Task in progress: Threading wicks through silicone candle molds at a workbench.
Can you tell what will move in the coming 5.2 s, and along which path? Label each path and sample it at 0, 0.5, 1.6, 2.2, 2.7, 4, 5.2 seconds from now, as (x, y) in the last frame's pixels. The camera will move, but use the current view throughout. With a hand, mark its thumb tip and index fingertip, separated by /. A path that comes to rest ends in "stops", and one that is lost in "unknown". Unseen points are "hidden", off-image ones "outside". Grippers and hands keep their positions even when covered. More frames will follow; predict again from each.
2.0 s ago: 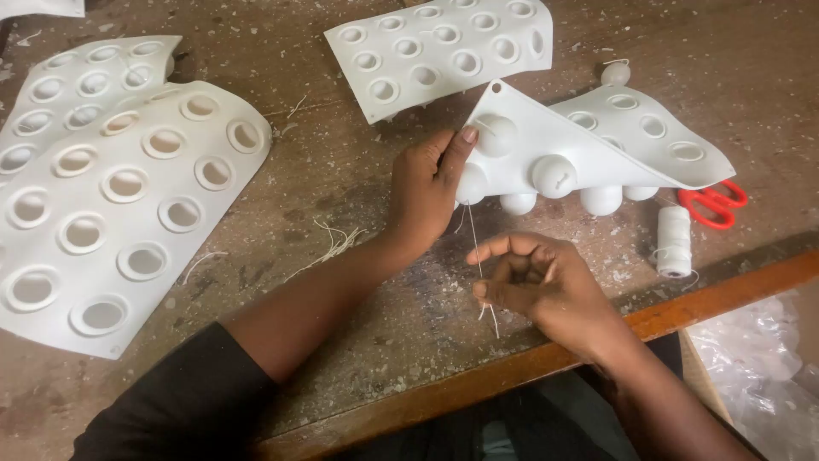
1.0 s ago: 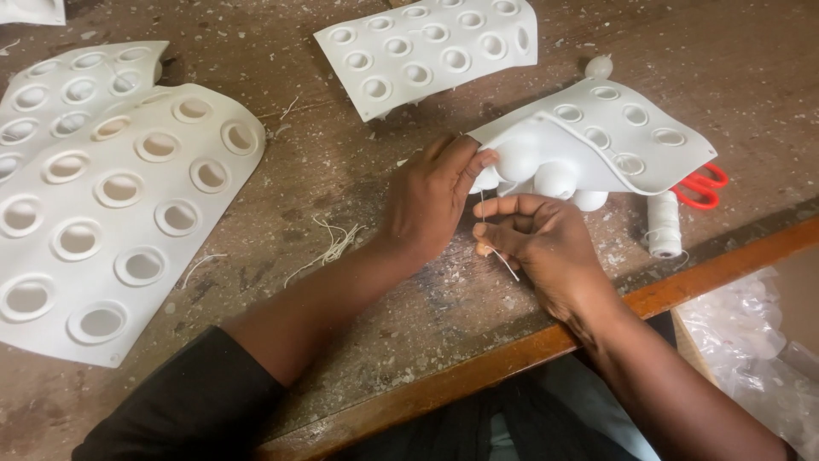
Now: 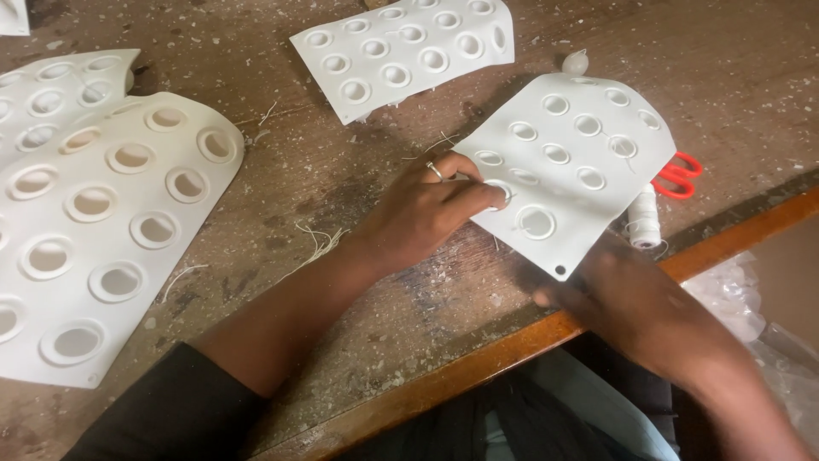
long metal needle: hidden hidden (542, 187) (421, 192) hidden (497, 262) (507, 274)
short white wick: hidden hidden hidden hidden (507, 216) (519, 222) (530, 227)
left hand: (485, 204)/(499, 197) (477, 202)/(478, 194) (485, 212)/(516, 187) (444, 152)/(437, 154) (486, 223)/(477, 221) (524, 235)/(507, 226) (538, 247)/(525, 243)
right hand: (545, 293)/(554, 288) (510, 205)/(506, 192) (566, 169)/(556, 172) (473, 221)/(472, 210) (529, 216)/(534, 208) (534, 239)/(526, 229) (542, 219)/(529, 228)

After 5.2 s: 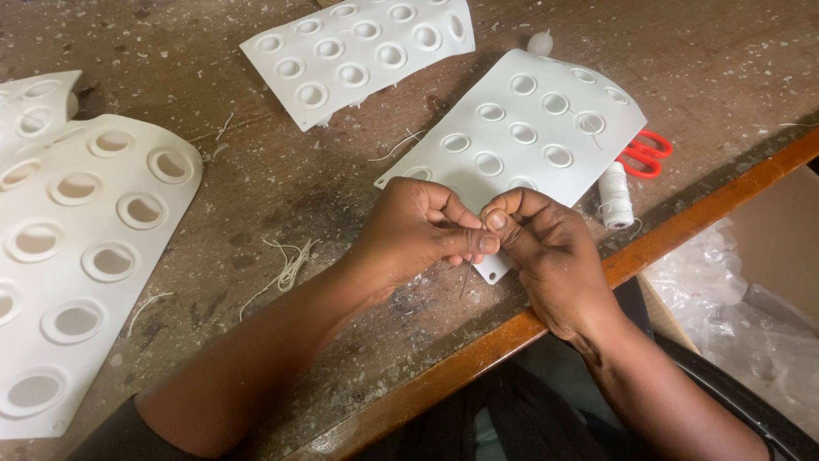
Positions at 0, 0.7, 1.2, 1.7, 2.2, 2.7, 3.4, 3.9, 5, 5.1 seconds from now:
white silicone sphere mold: (518, 149) (518, 149) (518, 149) (518, 149) (518, 149) (518, 149) (503, 158) (496, 132) (512, 120) (512, 121)
long metal needle: (466, 271) (466, 277) (489, 257) (490, 262) (486, 264) (517, 278) (586, 197) (573, 103) (492, 218) (492, 218)
short white wick: (484, 223) (486, 221) (499, 218) (488, 216) (484, 203) (476, 201) (584, 251) (546, 203) (527, 291) (529, 291)
left hand: (493, 241)/(481, 238) (493, 246)/(483, 241) (493, 216)/(494, 209) (469, 209)/(475, 206) (493, 213)/(489, 216) (489, 224)/(490, 227) (484, 192)/(469, 192) (452, 204)/(447, 136) (453, 168)/(428, 113) (453, 168)/(429, 114)
right hand: (494, 214)/(482, 224) (499, 216)/(487, 227) (505, 215)/(494, 223) (492, 227)/(487, 235) (493, 223)/(487, 230) (523, 201)/(514, 199) (584, 230)/(584, 220) (548, 165)/(547, 154) (521, 251)/(517, 254) (520, 252)/(518, 256)

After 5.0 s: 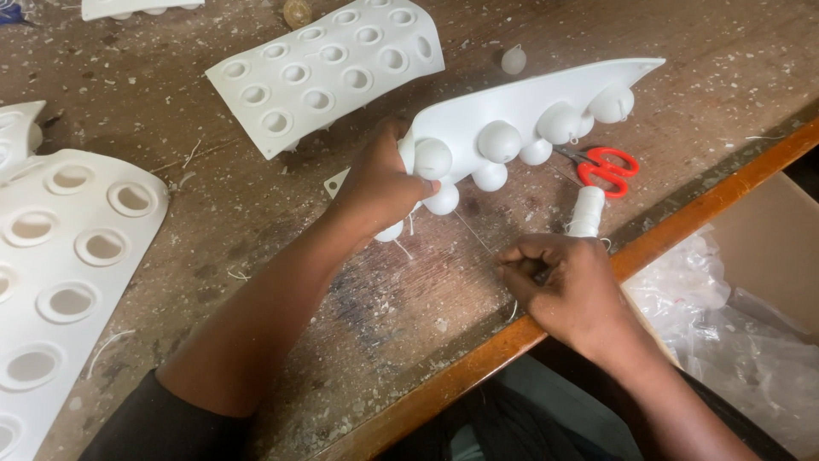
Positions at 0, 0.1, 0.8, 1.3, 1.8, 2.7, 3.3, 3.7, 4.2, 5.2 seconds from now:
white silicone sphere mold: (493, 138) (493, 138) (497, 143) (501, 135) (500, 130) (505, 152) (509, 149) (516, 155) (495, 166) (495, 199)
long metal needle: (476, 237) (476, 237) (460, 220) (466, 223) (470, 226) (466, 221) (454, 200) (446, 184) (435, 164) hidden
short white wick: (513, 311) (515, 311) (495, 289) (495, 292) (499, 297) (489, 289) (471, 260) (463, 250) hidden hidden
left hand: (435, 188)/(410, 132) (435, 187)/(410, 132) (431, 199)/(427, 173) (417, 169)/(404, 156) (423, 170)/(404, 155) (430, 183)/(448, 154) (442, 190)/(472, 165) (437, 199)/(459, 169) (425, 189)/(434, 177) (379, 229)/(419, 207)
right hand: (506, 270)/(502, 274) (505, 271)/(503, 275) (494, 256)/(486, 255) (494, 260)/(489, 258) (498, 263)/(492, 263) (484, 253)/(479, 255) (468, 226)/(472, 228) (486, 225)/(477, 204) (525, 276)/(507, 257) (423, 178)/(416, 181)

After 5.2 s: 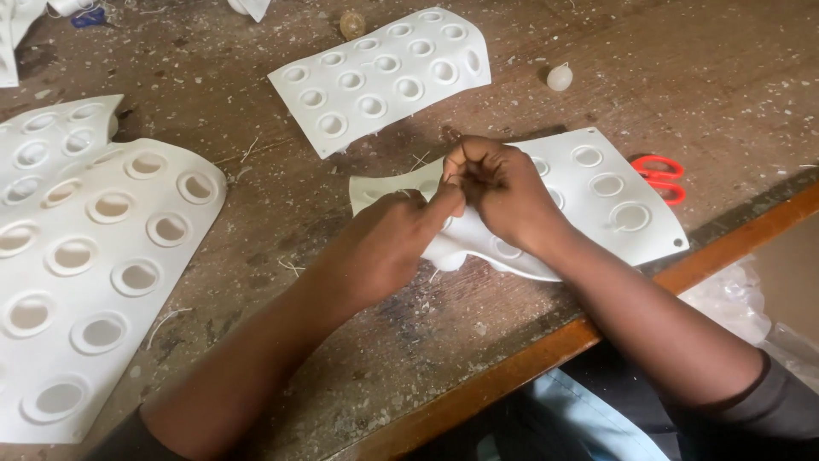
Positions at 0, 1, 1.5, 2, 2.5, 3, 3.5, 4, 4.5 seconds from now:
long metal needle: hidden (514, 147) (474, 186) hidden hidden hidden hidden hidden hidden
short white wick: hidden hidden hidden hidden hidden hidden (308, 247) (322, 188) (319, 249)
left hand: (410, 229)/(450, 210) (411, 259)/(444, 197) (461, 239)/(461, 200) (241, 221)/(245, 223) (256, 261)/(258, 236) (276, 259)/(277, 247) (267, 256)/(267, 238) (289, 287)/(309, 280) (298, 271)/(292, 249)
right hand: (456, 183)/(449, 185) (538, 116)/(534, 118) (502, 154)/(486, 160) (341, 256)/(323, 254) (331, 247)/(331, 246) (340, 250)/(346, 247) (318, 236)/(323, 233) (336, 181)/(335, 186) (340, 246)/(328, 243)

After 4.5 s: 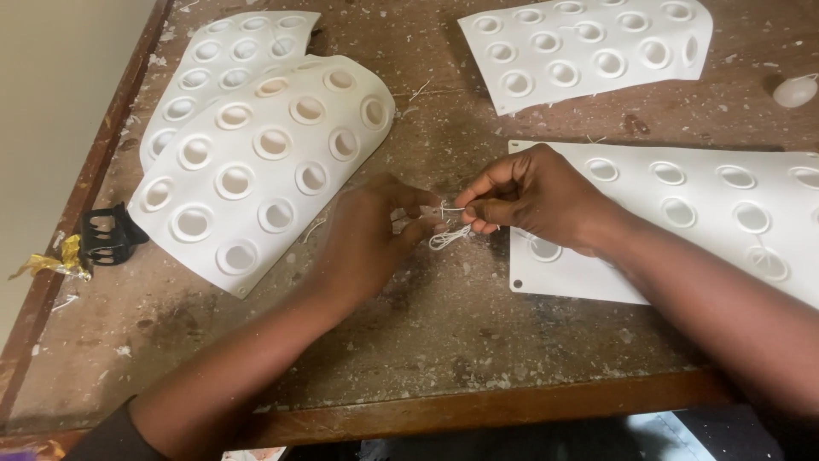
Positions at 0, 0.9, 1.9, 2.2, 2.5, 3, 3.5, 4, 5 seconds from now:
short white wick: (453, 210) (467, 236) (450, 191) (452, 194) (449, 202) (449, 203) (448, 203) (459, 217) (444, 214)
left hand: (435, 225)/(434, 202) (444, 220)/(438, 216) (432, 206)/(439, 197) (434, 200)/(439, 208) (438, 204)/(441, 207) (437, 201)/(440, 209) (439, 199)/(442, 209) (441, 201)/(448, 211) (435, 196)/(423, 184)
right hand: (475, 212)/(462, 206) (458, 227)/(447, 220) (455, 191)/(449, 198) (457, 185)/(451, 194) (453, 191)/(443, 203) (451, 190)/(441, 203) (451, 189)/(441, 200) (452, 191)/(444, 203) (438, 216)/(430, 218)

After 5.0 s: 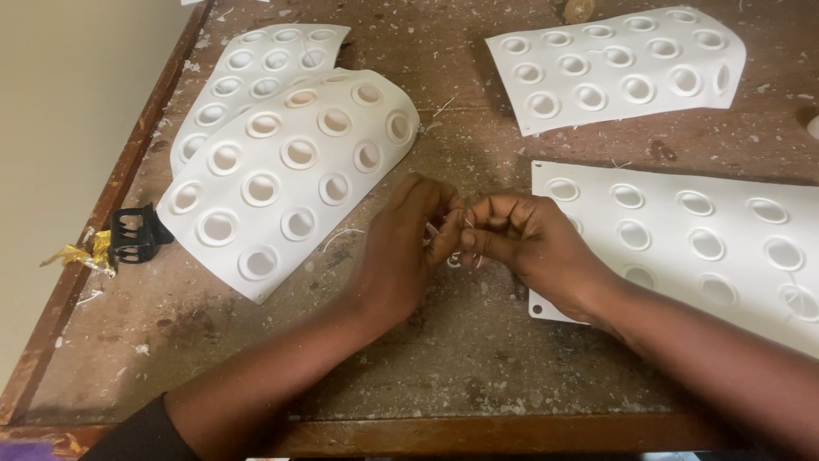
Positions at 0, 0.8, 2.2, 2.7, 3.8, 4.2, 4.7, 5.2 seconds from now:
white silicone sphere mold: (701, 247) (701, 247) (701, 247) (698, 252) (693, 247) (678, 238) (640, 215) (640, 217)
long metal needle: hidden (424, 256) (715, 272) (812, 366) outside outside outside outside
short white wick: (471, 237) (455, 213) (737, 383) outside outside outside hidden hidden
left hand: (463, 219)/(451, 206) (454, 210)/(452, 220) (596, 344)/(603, 296) (659, 285)/(684, 262) (806, 342)/(786, 240) (817, 273)/outside (765, 207)/(748, 180) (764, 207)/(750, 183)
right hand: (464, 239)/(455, 240) (474, 230)/(467, 237) (755, 350)/(720, 307) outside outside outside outside outside

